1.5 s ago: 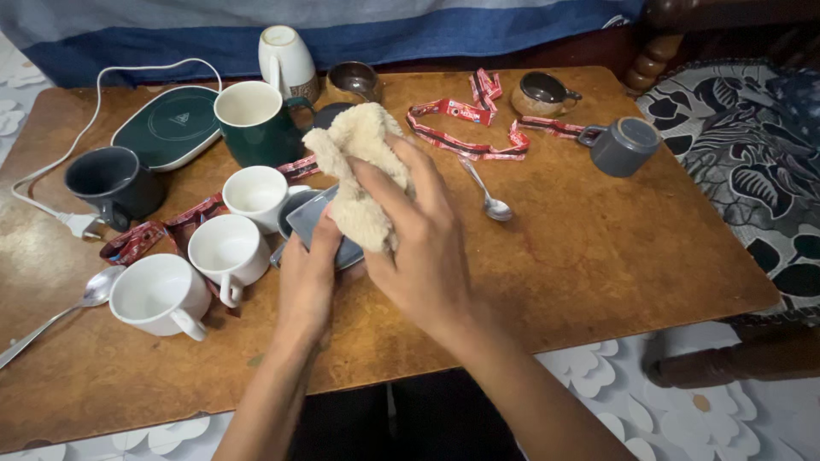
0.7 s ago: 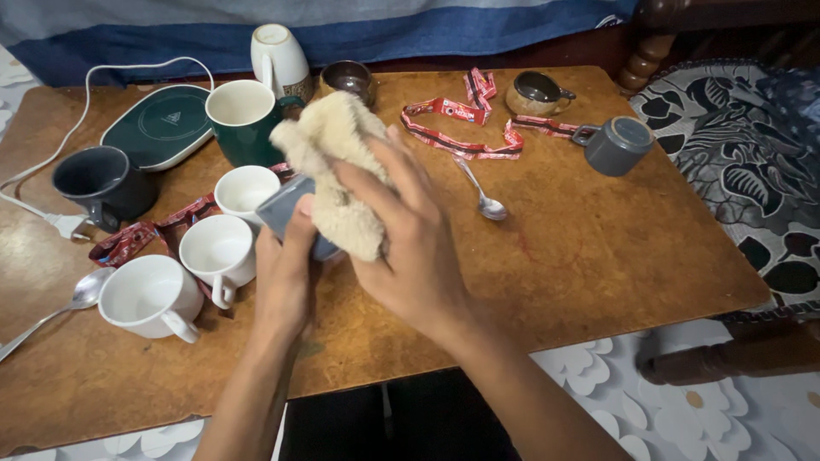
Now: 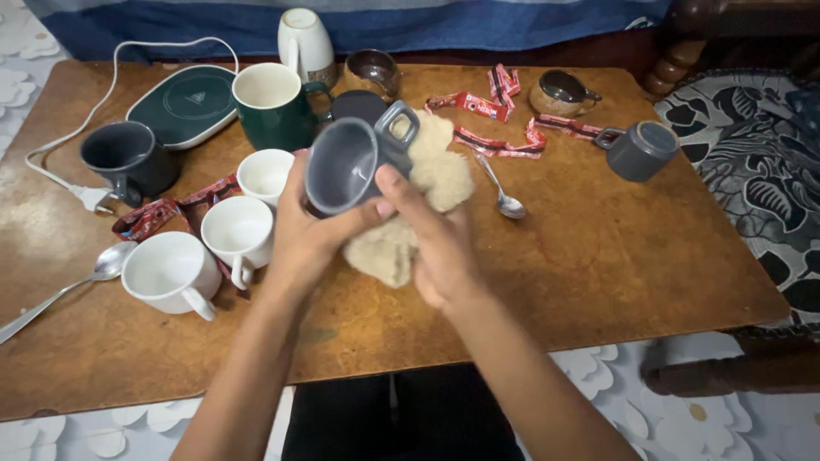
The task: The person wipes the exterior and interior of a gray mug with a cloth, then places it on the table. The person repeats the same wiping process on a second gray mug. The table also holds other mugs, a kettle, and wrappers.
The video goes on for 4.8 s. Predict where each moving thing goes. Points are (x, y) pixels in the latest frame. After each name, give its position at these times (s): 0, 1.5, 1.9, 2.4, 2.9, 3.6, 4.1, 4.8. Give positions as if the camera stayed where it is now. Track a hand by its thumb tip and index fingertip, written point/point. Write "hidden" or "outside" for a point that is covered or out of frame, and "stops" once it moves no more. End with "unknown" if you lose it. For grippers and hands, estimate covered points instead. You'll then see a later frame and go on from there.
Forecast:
gray mug: (355, 164) (322, 215) (304, 225) (301, 195) (323, 178) (304, 207) (305, 205) (307, 213)
beige cloth: (413, 199) (349, 177) (328, 185) (335, 244) (398, 229) (378, 175) (381, 164) (389, 205)
left hand: (388, 209)/(353, 148) (287, 169)/(349, 161) (268, 161)/(322, 156) (215, 168)/(304, 171) (296, 179)/(315, 149) (320, 200)/(304, 163) (319, 200)/(310, 160) (311, 208)/(314, 161)
right hand: (388, 174)/(385, 144) (345, 234)/(364, 130) (330, 235)/(310, 179) (329, 285)/(319, 227) (367, 189)/(386, 163) (375, 199)/(383, 150) (365, 198)/(364, 166) (371, 185)/(368, 157)

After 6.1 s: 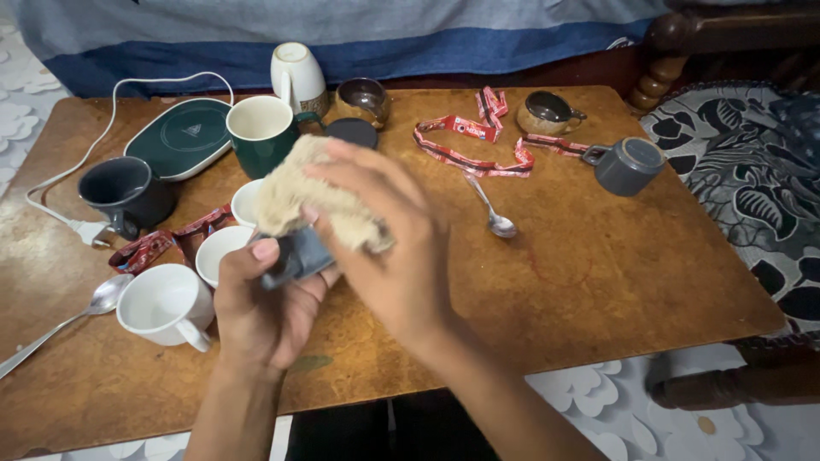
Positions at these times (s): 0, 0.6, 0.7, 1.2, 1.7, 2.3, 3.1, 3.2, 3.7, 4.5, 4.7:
gray mug: (297, 246) (261, 199) (265, 182) (253, 216) (275, 258) (261, 269) (255, 213) (253, 267) (267, 202) (269, 218) (292, 205)
beige cloth: (314, 195) (318, 221) (331, 218) (320, 216) (288, 215) (309, 224) (301, 212) (283, 215) (328, 233) (338, 226) (353, 219)
left hand: (263, 247)/(299, 185) (202, 207)/(269, 177) (198, 214)/(282, 184) (159, 239)/(264, 189) (222, 233)/(268, 194) (211, 222)/(278, 193) (211, 224)/(266, 194) (219, 239)/(272, 185) (228, 245)/(282, 207) (212, 254)/(284, 194) (243, 222)/(283, 191)
right hand: (314, 213)/(313, 169) (309, 268)/(282, 231) (297, 270)/(270, 236) (318, 243)/(309, 205) (294, 232)/(274, 182) (288, 261)/(260, 223) (269, 262)/(243, 225) (275, 241)/(255, 202) (285, 279)/(254, 248) (260, 262)/(319, 168) (280, 249)/(347, 161)

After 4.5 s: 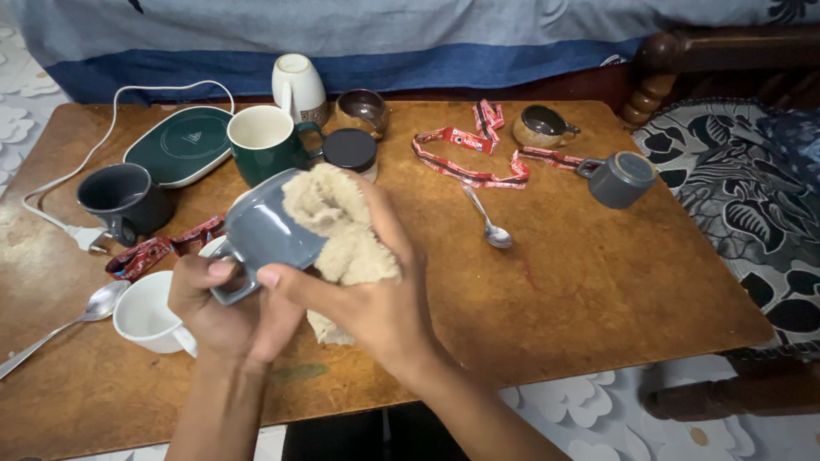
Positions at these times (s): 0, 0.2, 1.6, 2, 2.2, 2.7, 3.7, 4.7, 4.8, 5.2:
gray mug: (273, 228) (296, 215) (281, 227) (282, 203) (288, 234) (285, 203) (281, 215) (286, 202) (288, 196) (282, 193)
beige cloth: (342, 237) (357, 231) (318, 213) (312, 234) (315, 217) (314, 231) (340, 206) (333, 229) (326, 229) (310, 212)
left hand: (217, 263)/(288, 205) (248, 232)/(287, 202) (234, 206)/(271, 196) (237, 205)/(279, 196) (247, 205)/(281, 199) (239, 210)/(281, 204) (216, 205)/(262, 176) (226, 206)/(268, 193) (240, 202)/(284, 185) (238, 206)/(298, 181)
right hand: (266, 272)/(324, 180) (285, 259)/(351, 174) (309, 200)/(313, 159) (309, 252)/(298, 202) (308, 213)/(311, 168) (311, 250)/(305, 194) (328, 179)/(324, 148) (292, 247)/(341, 174) (299, 254)/(333, 182) (293, 234)/(299, 162)

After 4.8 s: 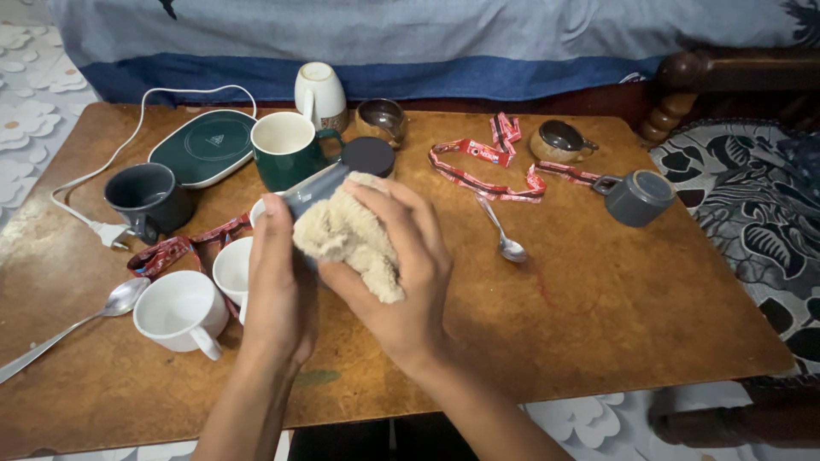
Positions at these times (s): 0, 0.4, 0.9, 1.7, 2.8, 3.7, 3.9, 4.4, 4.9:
gray mug: (311, 200) (305, 197) (313, 206) (289, 208) (279, 249) (290, 244) (270, 230) (300, 250) (280, 222)
beige cloth: (350, 234) (336, 216) (339, 253) (338, 258) (319, 228) (342, 205) (313, 233) (363, 228) (338, 262)
left hand: (266, 204)/(307, 189) (263, 208)/(321, 186) (249, 213)/(317, 199) (212, 213)/(290, 189) (227, 226)/(268, 207) (228, 216)/(278, 196) (225, 223)/(282, 202) (234, 225)/(294, 197) (204, 224)/(253, 221)
right hand: (322, 257)/(359, 188) (318, 238)/(327, 168) (331, 269)/(338, 205) (353, 274)/(339, 242) (330, 242)/(320, 199) (345, 204)/(340, 170) (324, 256)/(299, 216) (369, 226)/(363, 184) (305, 294)/(279, 273)

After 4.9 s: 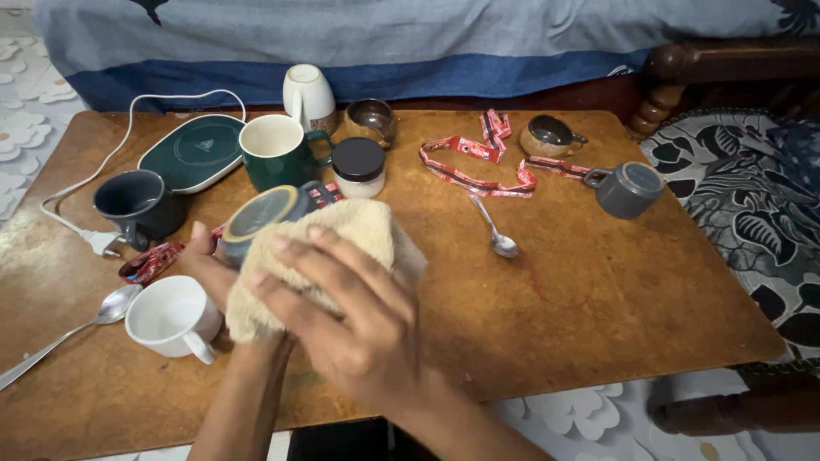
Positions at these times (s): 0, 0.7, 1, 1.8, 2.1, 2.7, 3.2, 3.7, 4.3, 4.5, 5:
gray mug: (269, 224) (295, 260) (296, 278) (292, 283) (297, 260) (299, 263) (290, 267) (281, 270) (293, 272) (277, 266) (300, 284)
beige cloth: (323, 262) (323, 241) (321, 243) (319, 242) (316, 235) (313, 212) (322, 257) (304, 248) (311, 219) (314, 229) (318, 232)
left hand: (192, 227)/(242, 224) (231, 228)/(285, 214) (238, 239)/(288, 223) (256, 237)/(280, 228) (239, 231)/(286, 215) (241, 241)/(277, 220) (230, 243)/(279, 222) (220, 246)/(268, 222) (231, 251)/(271, 230) (210, 246)/(263, 219) (246, 263)/(284, 251)
right hand: (291, 295)/(262, 274) (330, 250)/(316, 218) (313, 246)/(292, 219) (306, 245)/(283, 221) (334, 243)/(313, 214) (316, 211)/(298, 184) (284, 279)/(262, 256) (317, 259)/(299, 232) (324, 219)/(303, 197) (335, 251)/(316, 222) (305, 233)/(284, 210)

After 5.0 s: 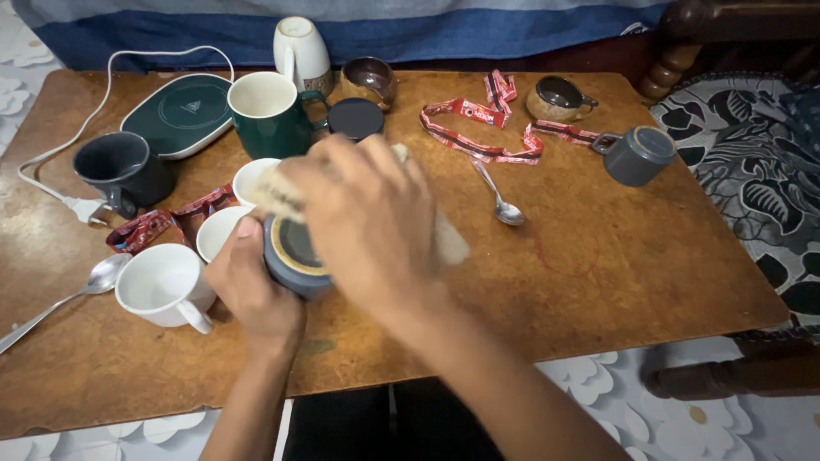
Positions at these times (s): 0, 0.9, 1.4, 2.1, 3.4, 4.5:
gray mug: (301, 252) (274, 255) (297, 251) (319, 247) (318, 229) (266, 192)
beige cloth: (320, 195) (383, 224) (325, 219) (336, 199) (394, 230) (357, 218)
left hand: (245, 229)/(283, 218) (272, 222)/(264, 207) (230, 232)/(280, 199) (258, 234)/(297, 212) (241, 203)/(311, 170) (225, 185)/(295, 162)
right hand: (307, 196)/(284, 171) (282, 231)/(264, 209) (343, 235)/(337, 201) (331, 193)/(325, 173) (392, 156)/(397, 141) (357, 244)/(348, 200)

